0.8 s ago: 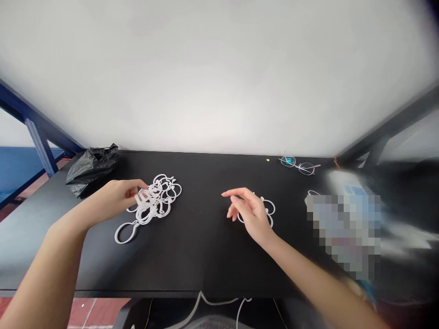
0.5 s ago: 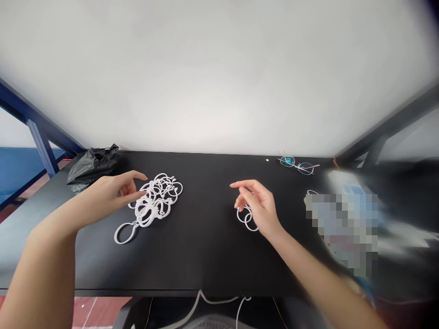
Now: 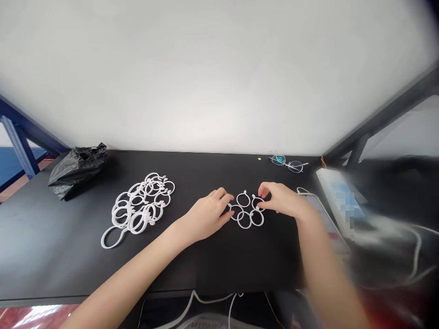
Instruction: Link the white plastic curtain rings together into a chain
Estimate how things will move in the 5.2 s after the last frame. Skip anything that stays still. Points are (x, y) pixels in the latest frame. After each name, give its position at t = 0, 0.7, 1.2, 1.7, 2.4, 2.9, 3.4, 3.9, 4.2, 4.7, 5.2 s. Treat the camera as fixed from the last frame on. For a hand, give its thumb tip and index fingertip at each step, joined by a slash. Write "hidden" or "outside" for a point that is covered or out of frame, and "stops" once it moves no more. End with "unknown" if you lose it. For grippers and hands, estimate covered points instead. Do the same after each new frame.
small bunch of white plastic curtain rings: (247, 210) (252, 211) (246, 203) (241, 199) (220, 202) (217, 207) (213, 206) (211, 208) (211, 205) (210, 199) (215, 203)
left hand: (232, 211)/(234, 201) (243, 215)/(249, 222) (228, 212)/(240, 210) (209, 198)/(206, 202) (223, 203)/(219, 201) (217, 209)/(222, 209) (220, 211)/(224, 205) (220, 208)/(222, 197) (218, 204)/(222, 185) (219, 200)/(223, 200) (211, 206)/(222, 184)
right hand: (260, 203)/(262, 198) (258, 205)/(261, 202) (254, 196)/(255, 196) (244, 197)/(245, 199) (221, 202)/(220, 196) (218, 204)/(215, 203) (218, 203)/(216, 200) (221, 201)/(217, 197) (221, 200)/(215, 198) (209, 214)/(213, 192) (210, 214)/(212, 196)

